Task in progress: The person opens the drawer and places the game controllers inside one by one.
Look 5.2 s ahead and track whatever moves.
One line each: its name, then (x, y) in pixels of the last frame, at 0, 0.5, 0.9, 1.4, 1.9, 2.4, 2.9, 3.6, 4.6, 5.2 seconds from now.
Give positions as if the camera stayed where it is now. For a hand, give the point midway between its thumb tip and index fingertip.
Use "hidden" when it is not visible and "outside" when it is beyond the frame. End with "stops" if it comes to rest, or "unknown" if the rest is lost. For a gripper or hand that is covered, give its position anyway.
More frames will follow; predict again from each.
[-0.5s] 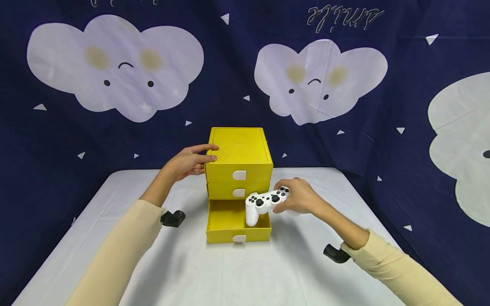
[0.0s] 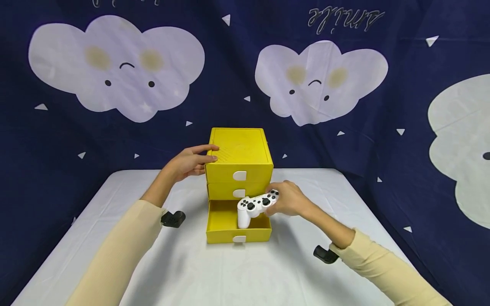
white game controller: (259, 204) (253, 206) (251, 207) (252, 208) (247, 209) (243, 210) (240, 211) stops
right hand: (267, 204) (259, 208) (256, 210) (256, 212) (253, 213) (248, 215) stops

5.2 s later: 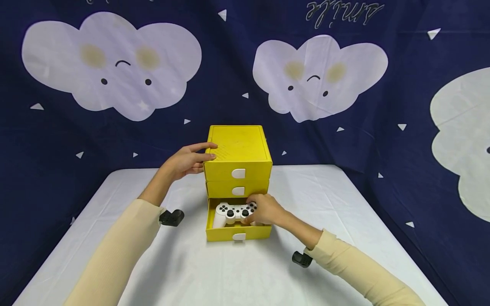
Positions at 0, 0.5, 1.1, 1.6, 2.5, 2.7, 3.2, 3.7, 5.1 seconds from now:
yellow drawer with white handle: (239, 228) (239, 228) (239, 228) (238, 227) (237, 217) (237, 215) (237, 211) (238, 207) (238, 204)
right hand: (245, 214) (258, 207) (265, 211) (264, 209) (262, 206) (262, 206) (262, 203) (262, 200) (263, 198)

